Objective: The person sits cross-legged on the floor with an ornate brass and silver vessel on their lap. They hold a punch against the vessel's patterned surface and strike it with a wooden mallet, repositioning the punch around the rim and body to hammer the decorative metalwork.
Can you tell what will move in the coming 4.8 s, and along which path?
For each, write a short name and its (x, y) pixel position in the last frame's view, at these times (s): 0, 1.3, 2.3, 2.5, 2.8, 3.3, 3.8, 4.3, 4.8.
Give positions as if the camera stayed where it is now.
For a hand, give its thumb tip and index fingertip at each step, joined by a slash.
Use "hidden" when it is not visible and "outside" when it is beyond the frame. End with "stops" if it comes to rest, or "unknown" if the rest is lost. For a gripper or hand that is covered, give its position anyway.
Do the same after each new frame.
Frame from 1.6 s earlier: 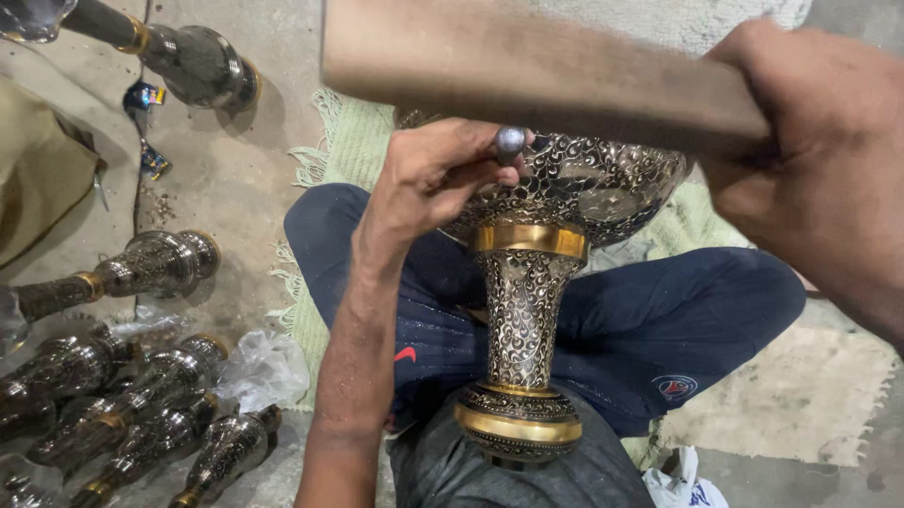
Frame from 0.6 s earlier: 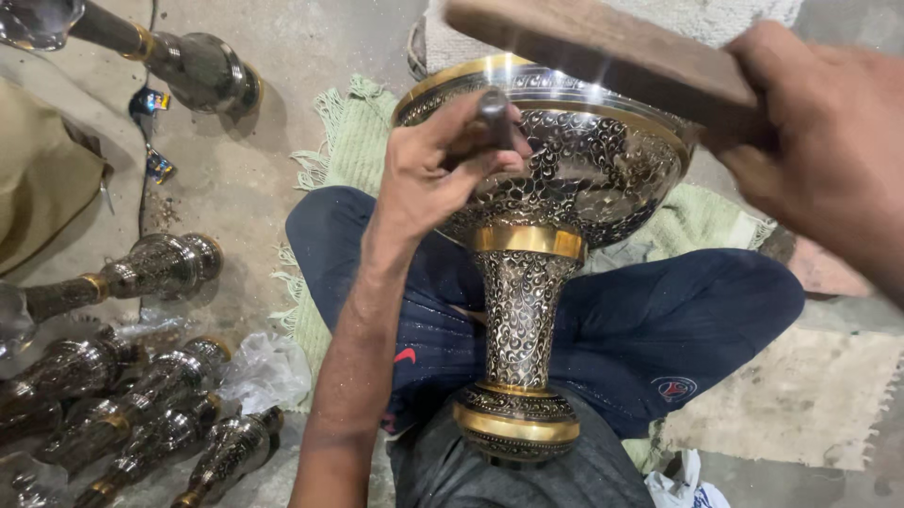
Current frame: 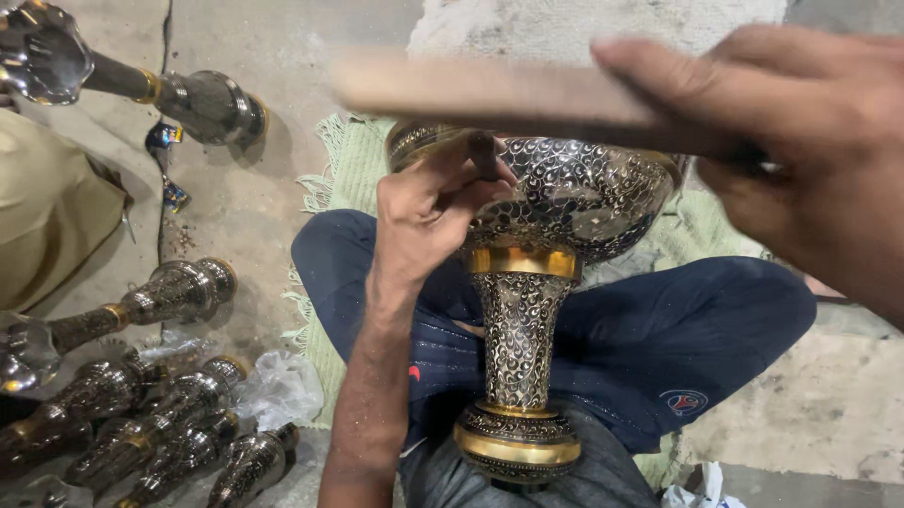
wooden mallet stick: (551, 102) (510, 148) (643, 137) (738, 125) (580, 144) (570, 105) (556, 121) (573, 152) (636, 149)
dark metal punch: (484, 155) hidden (505, 163) (508, 160) (510, 173) (513, 162) (516, 167) (516, 183) (523, 179)
left hand: (490, 186)/(491, 133) (496, 188)/(508, 171) (507, 184)/(519, 146) (507, 182)/(514, 138) (512, 187)/(524, 160) (511, 187)/(519, 148) (513, 195)/(518, 172) (498, 216)/(517, 174) (519, 206)/(529, 167)
right hand: (679, 159)/(622, 54) (670, 180)/(602, 83) (750, 209)/(691, 112) (700, 187)/(689, 93) (719, 180)/(662, 108) (712, 190)/(664, 94) (702, 184)/(650, 108) (713, 195)/(656, 112) (770, 222)/(701, 129)

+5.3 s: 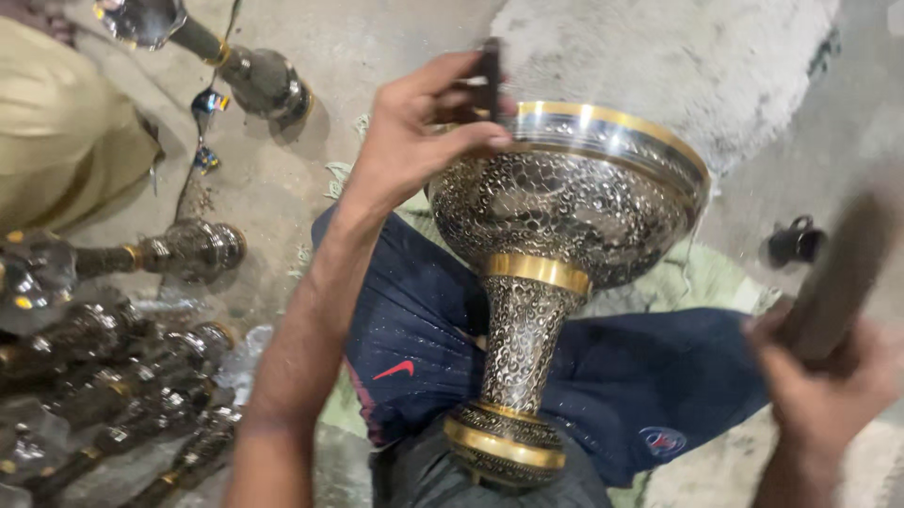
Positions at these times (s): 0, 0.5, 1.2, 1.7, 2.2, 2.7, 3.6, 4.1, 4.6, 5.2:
wooden mallet stick: (840, 282) (752, 289) (854, 249) (796, 247) (782, 166) (813, 227) (818, 196) (725, 192) (831, 189) (773, 168)
dark metal punch: (492, 79) (623, 132) (630, 140) (632, 145) (632, 149) (629, 149) (642, 143) (620, 150) stops
large ornate brass and silver vessel: (540, 271) (514, 263) (520, 259) (525, 259) stops
left hand: (500, 137)/(496, 55) (590, 170)/(641, 113) (599, 165)/(653, 118) (597, 162)/(653, 122) (596, 161)/(652, 132) (585, 154)/(655, 129) (601, 155)/(668, 113) (584, 174)/(633, 128) (585, 169)/(635, 120) (580, 160)/(633, 124)
right hand: (754, 330)/(799, 313) (688, 364)/(697, 348) (739, 278)/(766, 250) (730, 285)/(758, 254) (741, 266)/(777, 250) (737, 267)/(766, 254) (733, 266)/(760, 242) (719, 299)/(771, 264) (735, 251)/(774, 221) (725, 253)/(758, 235)

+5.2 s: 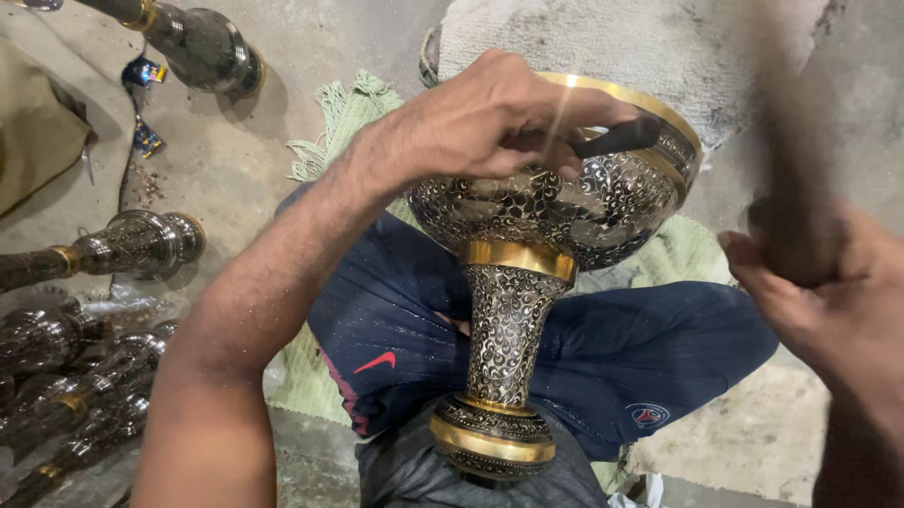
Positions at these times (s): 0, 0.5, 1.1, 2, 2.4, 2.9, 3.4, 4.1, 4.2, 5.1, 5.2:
wooden mallet stick: (784, 148) (861, 236) (745, 157) (763, 145) (837, 159) (811, 274) (793, 207) (807, 176) (817, 171) (810, 185) outside
dark metal punch: (616, 140) (616, 143) (615, 144) (630, 127) (602, 50) (729, 138) (762, 158) (766, 163) (776, 160) (765, 173) (767, 172)
large ornate brass and silver vessel: (520, 258) (522, 258) (522, 257) (526, 258) (536, 262) (600, 270) (645, 266) (658, 262) (677, 263) stops
left hand: (571, 142)/(635, 101) (576, 150)/(638, 107) (568, 143)/(634, 111) (587, 154)/(641, 102) (570, 116)/(601, 39) (700, 181)/(737, 124) (736, 181)/(771, 129) (734, 193)/(771, 142) (757, 188)/(791, 148) (729, 193)/(785, 153) (727, 192)/(784, 152)
right hand: (728, 243)/(764, 223) (734, 245)/(772, 234) (741, 268)/(770, 232) (754, 257)/(782, 225) (746, 281)/(784, 243) (746, 349)/(756, 314) (780, 297)/(790, 279) (848, 268)/(866, 242) (861, 255)/(875, 235) (869, 273)/(885, 233) (888, 255)/outside

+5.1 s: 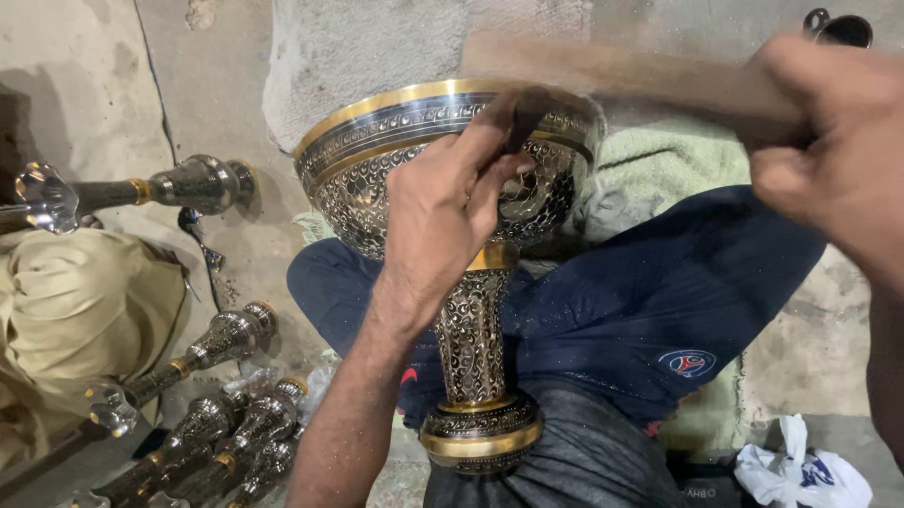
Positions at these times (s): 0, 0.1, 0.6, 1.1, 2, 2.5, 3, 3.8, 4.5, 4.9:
wooden mallet stick: (636, 85) (753, 70) (625, 75) (617, 88) (619, 101) (609, 136) (560, 116) (697, 137) (582, 156) (611, 139)
dark metal punch: (524, 120) (525, 118) (525, 124) (521, 130) (505, 146) (498, 181) (495, 173) (498, 173) (483, 181) (474, 186)
large ornate brass and silver vessel: (463, 254) (464, 253) (461, 254) (460, 257) (467, 258) (470, 266) (486, 264) stops
left hand: (513, 152)/(514, 99) (507, 153)/(516, 96) (510, 153)/(515, 98) (523, 160)/(513, 118) (502, 177)/(496, 159) (501, 193)/(492, 151) (497, 192)/(483, 155) (496, 183)/(493, 148) (495, 195)/(493, 183) (490, 195)/(477, 159)
right hand: (761, 153)/(748, 100) (744, 133)/(747, 91) (756, 142)/(734, 104) (744, 146)/(731, 101) (735, 142)/(731, 109) (665, 219)/(702, 155) (708, 209)/(731, 166) (712, 213)/(730, 174) (751, 207)/(722, 163) (747, 208)/(737, 168)

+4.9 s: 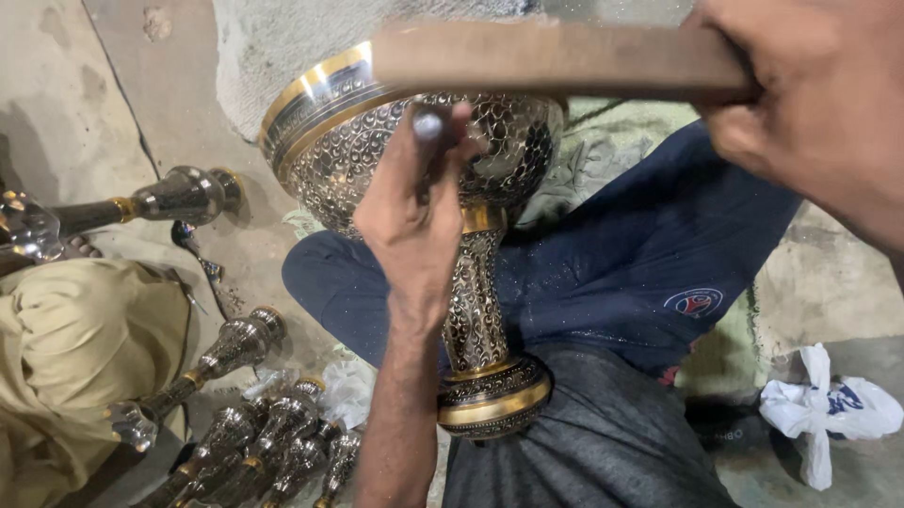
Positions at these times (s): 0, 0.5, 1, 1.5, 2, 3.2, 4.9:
wooden mallet stick: (565, 61) (675, 61) (442, 195) (573, 101) (519, 141) (536, 107) (829, 143)
dark metal punch: (428, 133) (442, 144) (455, 150) (467, 156) hidden (463, 152) hidden
large ornate brass and silver vessel: (451, 219) (452, 219) (453, 219) (457, 219) (456, 217) (453, 220) (434, 229)
left hand: (448, 142)/(424, 101) (457, 147)/(440, 112) (464, 190)/(449, 177) (480, 154)/(466, 121) (466, 169)/(458, 174) (470, 162)/(468, 153) unknown
right hand: (718, 109)/(701, 66) (640, 94)/(660, 34) (650, 168)/(644, 126) (703, 153)/(717, 122) (709, 154)/(702, 120) (725, 155)/(697, 98) (758, 94)/(820, 76)

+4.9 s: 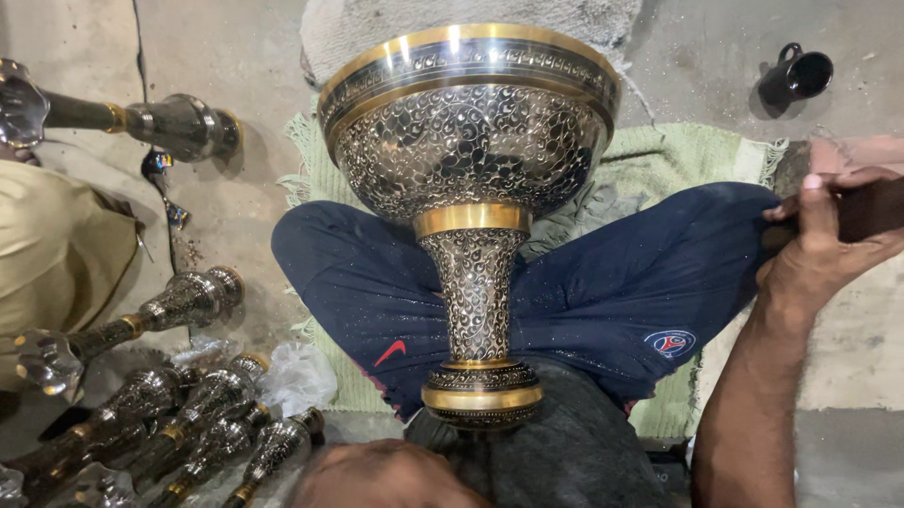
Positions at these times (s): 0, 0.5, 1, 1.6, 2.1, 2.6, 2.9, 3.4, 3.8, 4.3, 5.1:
wooden mallet stick: (862, 212) (832, 197) (558, 334) (633, 276) (708, 219) (713, 220) (691, 214) (714, 405) (624, 390) (511, 467) (542, 420)
right hand: (813, 161)/(866, 158) (758, 174)/(789, 170) (546, 382)/(548, 348) (706, 257)/(688, 258) (675, 248)/(665, 245) (679, 238)/(673, 231) (681, 244)/(678, 234) (749, 297)/(760, 281) (663, 504)/(637, 434) outside/(465, 462) (543, 456)/(504, 400)

